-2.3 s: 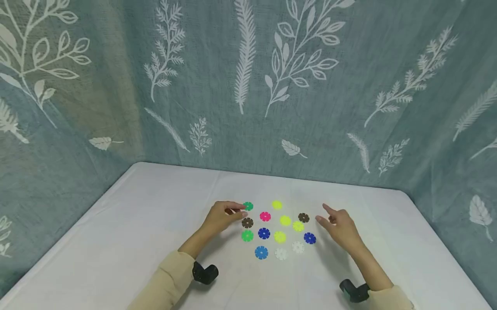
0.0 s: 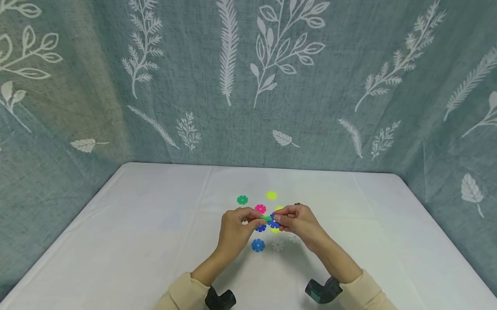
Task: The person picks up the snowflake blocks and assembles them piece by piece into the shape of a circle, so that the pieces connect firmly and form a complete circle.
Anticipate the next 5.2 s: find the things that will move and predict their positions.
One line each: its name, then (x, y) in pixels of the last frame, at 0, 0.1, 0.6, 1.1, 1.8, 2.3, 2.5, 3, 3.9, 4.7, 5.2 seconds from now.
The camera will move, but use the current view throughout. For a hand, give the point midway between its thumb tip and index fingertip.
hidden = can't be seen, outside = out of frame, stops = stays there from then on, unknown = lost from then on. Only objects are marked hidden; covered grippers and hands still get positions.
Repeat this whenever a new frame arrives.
light green snowflake block: (266, 219) (267, 221) (264, 235) (255, 235) (257, 235) (259, 234) (259, 234) (256, 234) (240, 244) (241, 245) (246, 246)
dark blue snowflake block: (273, 221) (275, 223) (271, 230) (263, 227) (265, 228) (266, 227) (266, 227) (262, 226) (246, 233) (247, 235) (252, 236)
white snowflake block: (294, 238) (294, 238) (294, 238) (294, 238) (297, 236) (278, 226) (275, 226) (271, 223) (254, 225) (256, 226) (260, 227)
white snowflake block: (278, 245) (278, 245) (278, 245) (278, 245) (278, 245) (278, 245) (278, 245) (278, 245) (278, 245) (280, 238) (273, 227)
left hand: (256, 218) (257, 222) (257, 223) (251, 225) (253, 225) (253, 224) (253, 225) (250, 219) (244, 226) (243, 227) (250, 228)
right hand: (264, 215) (264, 216) (259, 222) (278, 222) (287, 233) (269, 227) (267, 227) (261, 223) (269, 230) (268, 233) (263, 221)

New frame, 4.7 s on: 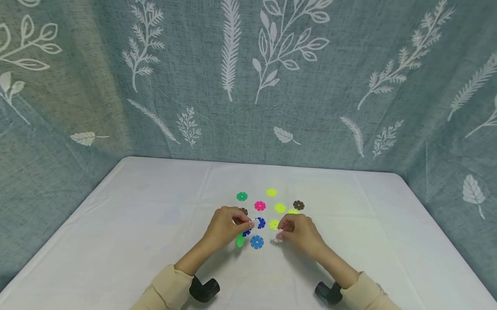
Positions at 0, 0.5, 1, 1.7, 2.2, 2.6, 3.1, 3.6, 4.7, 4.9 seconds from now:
light green snowflake block: (240, 241) (244, 242) (245, 249) (247, 258) (239, 260) (233, 254) (236, 255) (241, 257) (256, 263) (246, 259)
dark blue snowflake block: (246, 232) (251, 233) (249, 231) (248, 246) (239, 248) (230, 243) (233, 244) (238, 245) (251, 253) (242, 248)
white snowflake block: (255, 223) (259, 225) (260, 229) (256, 237) (246, 239) (235, 234) (239, 235) (244, 236) (254, 241) (246, 239)
white snowflake block: (279, 235) (272, 225) (270, 229) (263, 231) (253, 230) (240, 224) (244, 225) (250, 227) (256, 230) (255, 231)
light blue snowflake block: (257, 242) (257, 242) (257, 242) (257, 242) (257, 242) (257, 242) (260, 243) (263, 225) (265, 226) (261, 223)
left hand: (243, 223) (249, 225) (251, 227) (247, 224) (239, 227) (228, 221) (232, 222) (237, 225) (243, 219) (250, 223)
right hand: (267, 230) (262, 218) (259, 219) (251, 221) (248, 219) (247, 237) (251, 240) (256, 226) (254, 225) (251, 225)

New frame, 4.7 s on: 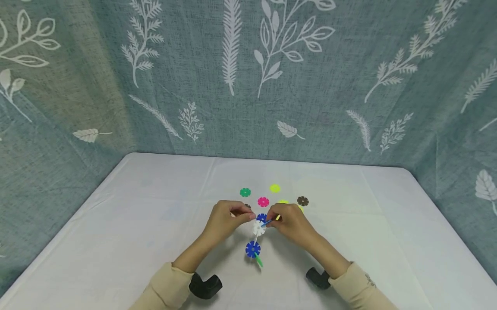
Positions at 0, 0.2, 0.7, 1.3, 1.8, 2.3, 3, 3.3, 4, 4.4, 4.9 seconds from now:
light green snowflake block: (259, 260) (248, 257) (245, 257) (244, 255) (245, 256) (243, 258) (243, 260) (252, 269) (252, 275) (256, 264) (254, 263)
dark blue snowflake block: (253, 250) (244, 245) (242, 247) (240, 245) (241, 247) (240, 247) (244, 249) (247, 257) (244, 265) (246, 258) (244, 258)
white snowflake block: (256, 239) (248, 236) (246, 235) (244, 235) (244, 237) (243, 238) (248, 243) (250, 245) (243, 253) (243, 247) (241, 247)
white snowflake block: (259, 227) (257, 228) (253, 229) (248, 230) (247, 232) (250, 234) (253, 235) (254, 236) (243, 241) (240, 236) (238, 236)
light blue snowflake block: (267, 223) (264, 220) (262, 220) (258, 219) (258, 221) (259, 221) (265, 226) (262, 228) (250, 233) (244, 226) (244, 225)
neon yellow snowflake block: hidden hidden hidden (279, 221) (278, 224) (273, 220) (273, 226) (270, 225) (257, 225) (250, 217) (249, 218)
left hand: (245, 216) (252, 220) (250, 222) (245, 220) (245, 220) (248, 222) (254, 227) (252, 226) (245, 221) (237, 215) (236, 215)
right hand: (256, 222) (253, 221) (260, 217) (267, 220) (267, 218) (262, 213) (261, 218) (258, 215) (254, 208) (253, 214) (255, 218)

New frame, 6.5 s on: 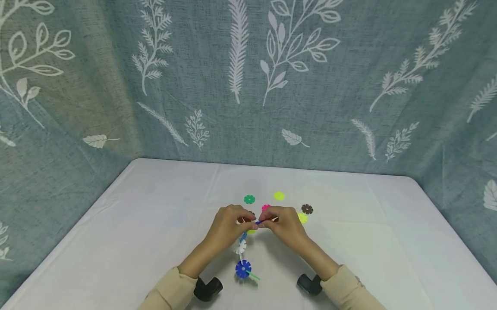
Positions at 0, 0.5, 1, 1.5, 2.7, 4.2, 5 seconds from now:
light green snowflake block: (254, 277) (245, 275) (234, 266) (239, 263) (250, 280) (280, 276) (278, 272)
dark blue snowflake block: (243, 270) (235, 269) (223, 263) (229, 261) (240, 274) (269, 278) (266, 275)
white snowflake block: (241, 258) (234, 258) (219, 254) (224, 253) (237, 263) (259, 273) (257, 270)
white snowflake block: (241, 247) (235, 248) (217, 244) (222, 244) hidden (250, 265) (248, 262)
light blue snowflake block: (244, 237) (239, 239) (221, 235) (225, 234) hidden (248, 254) (245, 251)
neon yellow snowflake block: (252, 230) (245, 232) (227, 227) (230, 226) (250, 236) (247, 242) (244, 240)
dark blue snowflake block: (259, 222) (253, 225) (234, 218) (237, 217) (258, 228) (253, 231) (248, 229)
brown snowflake block: (250, 215) (250, 215) (250, 215) (251, 217) (265, 226) (257, 223) (254, 221)
left hand: (247, 221) (242, 223) (222, 217) (225, 216) (246, 228) (244, 220) (241, 219)
right hand: (249, 222) (244, 219) (241, 210) (240, 217) (253, 220) (261, 205) (264, 212)

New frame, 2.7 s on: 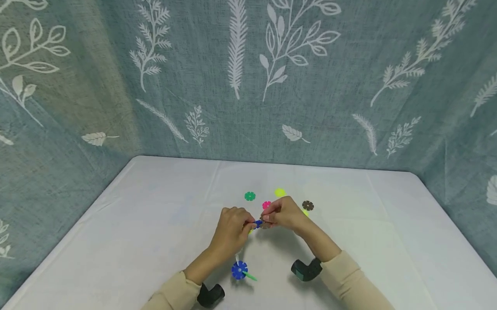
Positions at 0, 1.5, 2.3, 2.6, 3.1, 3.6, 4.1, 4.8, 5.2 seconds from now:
light green snowflake block: (250, 276) (281, 272) (278, 268) (282, 266) (285, 271) (287, 271) (286, 270) stops
dark blue snowflake block: (240, 270) (269, 274) (267, 271) (270, 271) (273, 274) (277, 275) stops
white snowflake block: (237, 259) (259, 269) (257, 266) (261, 265) (264, 267) stops
neon yellow snowflake block: (250, 232) (247, 238) (244, 236) (247, 234) (249, 236) (252, 242) stops
dark blue snowflake block: (258, 224) (253, 227) (249, 225) (252, 224) (254, 227) (257, 230) (254, 232) stops
brown snowflake block: (266, 222) (257, 219) (254, 217) (257, 216) (259, 219) (260, 222) stops
pink snowflake block: (267, 206) (267, 206) (271, 210) (272, 213) (268, 216) stops
left hand: (246, 224) (244, 217) (241, 215) (244, 214) (246, 216) (246, 216) (257, 217) stops
right hand: (254, 216) (261, 201) (265, 209) (263, 213) (260, 213) (258, 216) (257, 214) (290, 205) (290, 212)

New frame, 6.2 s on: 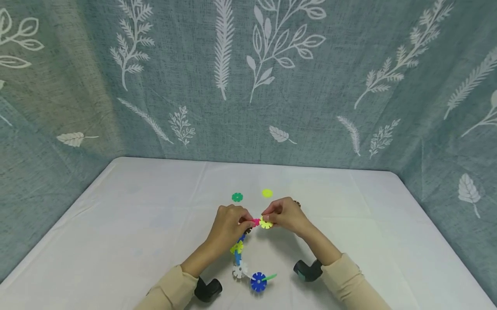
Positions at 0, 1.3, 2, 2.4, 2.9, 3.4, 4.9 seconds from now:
light green snowflake block: (270, 277) (290, 279) (289, 272) (289, 272) (288, 271) (295, 264) (291, 255)
dark blue snowflake block: (259, 282) (280, 287) (281, 281) (281, 281) (280, 279) (289, 274) (288, 268)
white snowflake block: (248, 276) (268, 287) (270, 283) (269, 282) (269, 281) (279, 277) (279, 274)
white snowflake block: (239, 270) (257, 284) (259, 283) (259, 282) (258, 282) (269, 279) (270, 278)
light blue snowflake block: (238, 258) (250, 274) (251, 274) (252, 273) (251, 273) (260, 272) (259, 274)
neon yellow snowflake block: (237, 247) (244, 263) (244, 264) (243, 263) (243, 263) (251, 265) (249, 269)
dark blue snowflake block: (243, 238) (245, 251) (244, 253) (243, 252) (242, 252) (248, 253) (245, 259)
brown snowflake block: (248, 231) (246, 239) (243, 240) (242, 239) (241, 239) (245, 241) (240, 249)
pink snowflake block: (256, 222) (253, 231) (250, 230) (248, 230) (248, 230) (249, 230) (244, 238)
neon yellow snowflake block: (266, 222) (261, 223) (256, 223) (255, 222) (254, 222) (255, 222) (248, 230)
brown snowflake block: (297, 204) hidden (295, 204) (288, 207) (265, 220) (264, 219) (254, 220)
right hand: (254, 215) (256, 201) (285, 202) (278, 205) (257, 217) (253, 218) (268, 200)

